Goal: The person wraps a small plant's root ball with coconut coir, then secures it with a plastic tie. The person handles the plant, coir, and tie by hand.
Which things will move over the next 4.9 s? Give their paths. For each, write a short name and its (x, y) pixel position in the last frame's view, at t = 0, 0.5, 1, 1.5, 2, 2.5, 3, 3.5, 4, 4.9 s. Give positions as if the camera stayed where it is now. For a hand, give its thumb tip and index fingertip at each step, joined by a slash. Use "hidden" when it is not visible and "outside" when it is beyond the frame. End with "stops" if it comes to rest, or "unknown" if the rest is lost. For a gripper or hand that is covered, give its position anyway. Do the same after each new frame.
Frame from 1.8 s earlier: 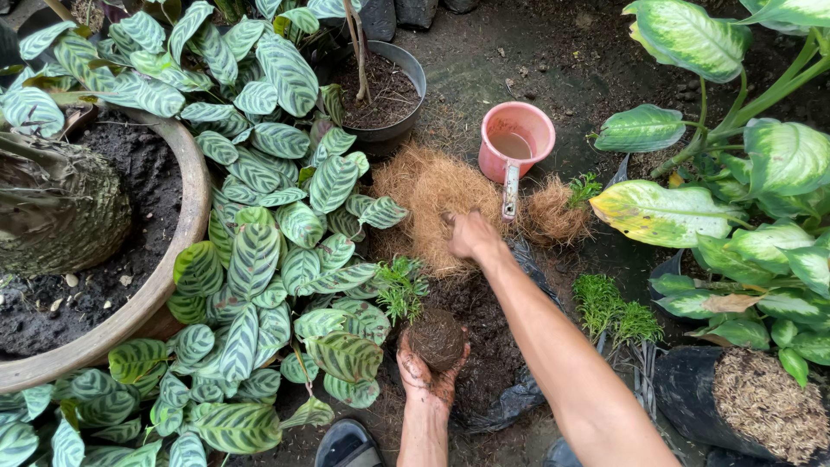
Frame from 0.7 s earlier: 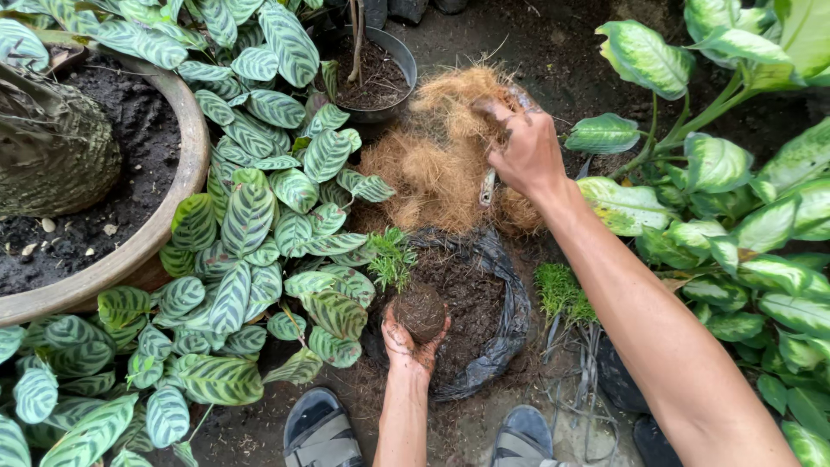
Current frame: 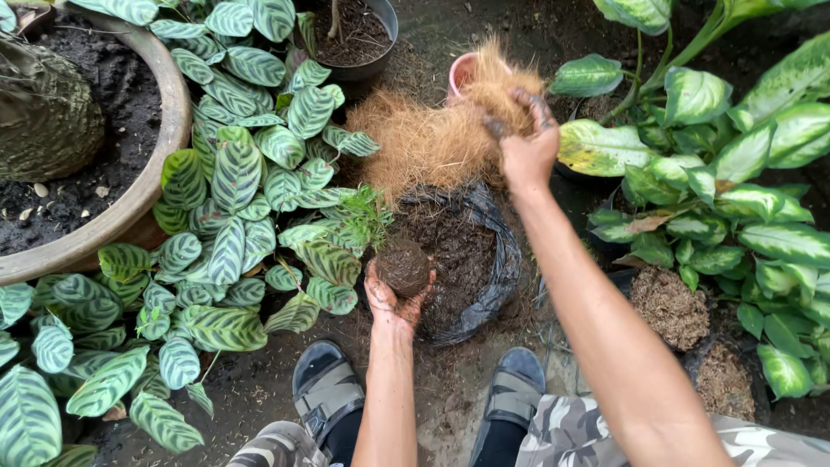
small plant with soil root ball: (398, 259) (399, 269) (397, 272) (400, 271) (413, 248) (434, 248) (451, 247) (454, 282) (444, 284) (430, 272)
small tuft of coconut coir: (499, 91) (428, 147) (407, 145) (426, 151) (473, 156) (492, 204) (483, 215) (490, 251) (471, 247) (457, 251)
left hand: (375, 261)/(397, 247) (379, 265)/(400, 254) (378, 269)/(401, 258) (381, 268)/(403, 258) (387, 244)/(412, 236) (407, 235)/(447, 227) (420, 237)/(464, 233) (422, 265)/(452, 254) (414, 269)/(443, 257) (422, 270)/(407, 240)
right hand: (503, 135)/(510, 101) (436, 163)/(459, 148) (398, 164)/(418, 140) (442, 144)/(441, 142) (484, 159)/(480, 130) (516, 224)/(518, 189) (501, 221)/(501, 201) (509, 286)/(495, 247) (492, 280)/(476, 251) (453, 279)/(458, 242)

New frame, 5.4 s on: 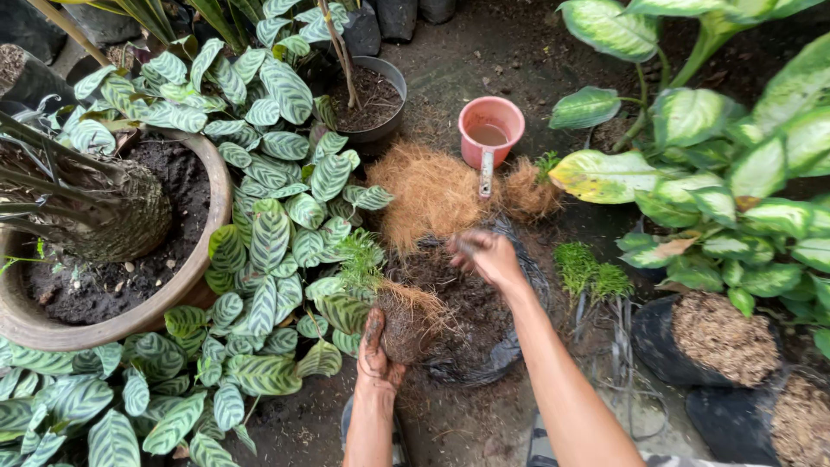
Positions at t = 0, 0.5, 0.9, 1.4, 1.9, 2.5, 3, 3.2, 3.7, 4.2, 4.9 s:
small plant with soil root ball: (398, 322) (391, 318) (397, 311) (425, 324) (432, 333) (430, 333) (426, 328) (429, 329) (450, 330) (447, 334) (444, 333)
small tuft of coconut coir: (415, 301) (408, 297) (413, 287) (441, 297) (440, 299) (439, 301) (438, 297) (436, 296) hidden hidden hidden
clump of coconut coir: hidden (437, 211) (496, 195) (519, 263) (450, 314) (499, 290) (503, 292) (496, 297) (483, 313) (470, 311) (511, 313)
left hand: (380, 314)/(386, 299) (367, 311)/(385, 296) (374, 303)/(390, 287) (399, 315)/(414, 296) (413, 322)/(420, 306) (390, 329)/(413, 304) (387, 325)/(412, 301) (392, 325)/(416, 301) (426, 327)/(438, 305) (429, 327)/(437, 306) (423, 331)/(432, 308)
right hand: (459, 247)/(451, 240) (447, 222)/(452, 213) (521, 178)/(489, 173) (554, 257)/(523, 236) (439, 354)/(471, 287) (513, 292)/(509, 271) (527, 318)/(540, 279) (530, 323)/(541, 279) (516, 336)/(504, 293) (508, 340)/(499, 308) (527, 315)/(521, 294)

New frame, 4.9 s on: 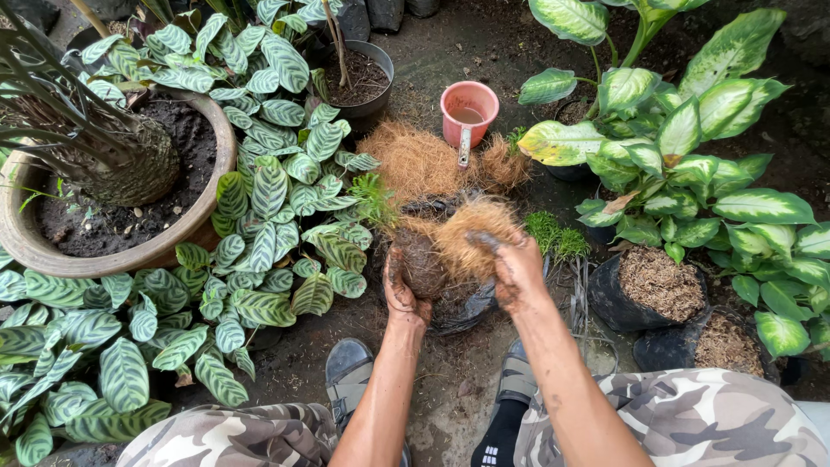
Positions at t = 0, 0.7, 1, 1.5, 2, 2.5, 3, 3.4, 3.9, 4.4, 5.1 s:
small plant with soil root ball: (415, 258) (406, 254) (408, 252) (398, 251) (398, 242) (391, 244) (358, 239) (332, 254) (331, 257) (360, 229) (402, 240)
clump of coconut coir: (472, 236) (450, 242) (447, 244) (422, 249) (420, 243) (405, 245) (369, 240) (341, 254) (344, 259) (372, 228) (413, 256)
wispy tuft of coconut coir: hidden hidden hidden hidden hidden hidden hidden (415, 186) (397, 180) (439, 160) (406, 208)
left hand: (396, 252)/(406, 240) (377, 246)/(392, 231) (390, 245)/(391, 229) (380, 243)/(391, 222) (417, 252)/(391, 221) (390, 257)/(384, 232) (353, 265)/(354, 247) (324, 274)/(324, 250) (328, 275)/(325, 260) (362, 248)/(344, 209) (419, 256)/(400, 219)
right hand: (485, 235)/(482, 222) (457, 262)/(453, 235) (459, 278)/(452, 241) (431, 273)/(433, 243) (449, 270)/(436, 249) (458, 234)/(456, 227) (444, 265)/(427, 247) (429, 232)/(422, 232) (397, 197)/(391, 190) (474, 155)/(467, 144) (441, 217)/(411, 208)

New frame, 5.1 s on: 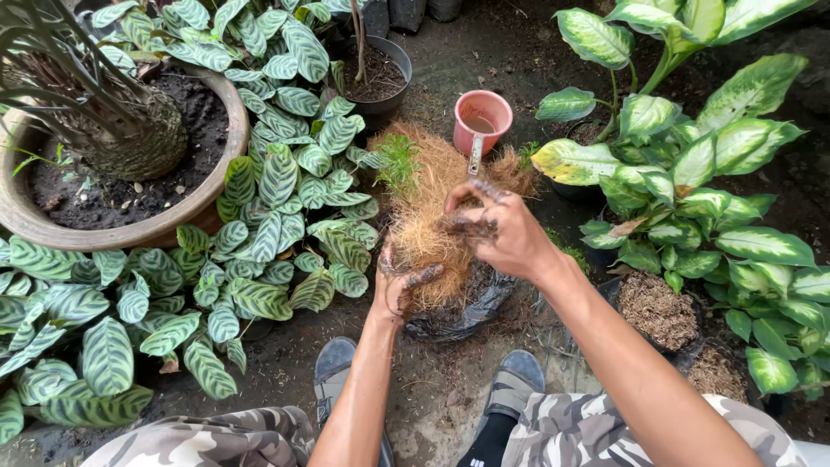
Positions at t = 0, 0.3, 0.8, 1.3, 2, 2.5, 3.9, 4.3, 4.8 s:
small plant with soil root ball: (423, 249) (424, 244) (427, 245) (423, 247) (438, 252) (435, 250) (429, 252) (442, 251) (478, 252)
clump of coconut coir: (432, 266) (440, 273) (459, 269) hidden hidden hidden hidden hidden hidden
wispy tuft of coconut coir: (434, 218) (439, 229) (467, 201) (442, 229) (454, 247) (449, 252) (434, 244) (452, 249) (501, 252)
left hand: (439, 267)/(421, 227) (442, 267)/(417, 223) (453, 269)/(427, 222) (441, 262)/(420, 222) (445, 269)/(428, 227) (438, 266)/(428, 231) (441, 267)/(433, 240) (452, 273)/(435, 232) (486, 284)/(461, 231)
right hand: (470, 231)/(442, 219) (485, 231)/(460, 196) (484, 202)/(479, 186) (453, 224)/(441, 211) (479, 229)/(469, 238) (489, 291)/(429, 215) (454, 260)/(451, 236) (451, 275)/(484, 252) (481, 270)/(493, 234)

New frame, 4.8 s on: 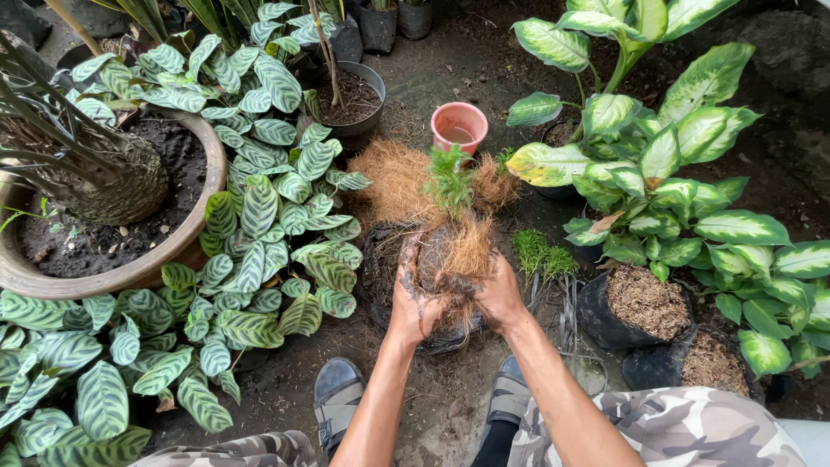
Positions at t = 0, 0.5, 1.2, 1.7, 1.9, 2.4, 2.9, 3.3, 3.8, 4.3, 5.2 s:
small plant with soil root ball: (446, 254) (465, 253) (427, 272) (397, 255) (375, 262) stops
wispy tuft of coconut coir: (469, 252) (496, 265) (456, 277) (424, 257) (401, 260) stops
clump of coconut coir: hidden hidden hidden hidden hidden (392, 181) (408, 169) (389, 183) (394, 175) (403, 191) (430, 183)
left hand: (457, 284)/(429, 236) (380, 244)/(399, 220) (406, 251)/(435, 242) (366, 237)/(395, 224) (347, 245)/(372, 231) (345, 261)/(367, 247) (346, 254)/(369, 241) (348, 260)/(372, 245) (348, 261)/(371, 246) (349, 260)/(369, 246) (349, 254)/(369, 240)
right hand: (450, 272)/(460, 235) (482, 264)/(471, 253) (440, 305)/(435, 244) (453, 252)/(433, 201) (438, 194)/(431, 193) (397, 204)/(389, 183) (439, 178)/(439, 173) (391, 196)/(399, 157) (415, 189)/(413, 162) (422, 202)/(424, 210) (460, 170)/(456, 171)

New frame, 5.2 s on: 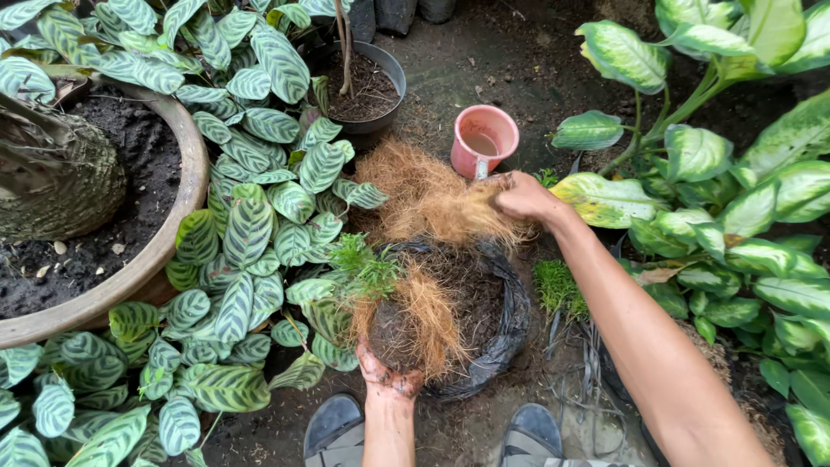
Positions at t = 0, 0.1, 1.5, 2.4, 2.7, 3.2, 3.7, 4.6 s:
small plant with soil root ball: (402, 326) (403, 324) (455, 330) (477, 339) (479, 343) (474, 343) (480, 339) (492, 351)
clump of coconut coir: (460, 214) (466, 208) (496, 384) (508, 371) (518, 364) (526, 352) (493, 356) (492, 337)
left hand: (370, 306)/(395, 289) (370, 308)/(392, 290) (418, 348)/(434, 320) (433, 342)/(455, 320) (436, 344)/(459, 322) (434, 345)/(453, 320) (432, 342)/(454, 318) (444, 344)/(466, 319)
right hand: (498, 204)/(492, 203) (491, 187)/(485, 190) (521, 383)/(510, 335) (518, 383)/(505, 343) (524, 369)/(515, 339) (531, 359)/(528, 333) (523, 378)/(516, 336) (489, 402)/(493, 367)

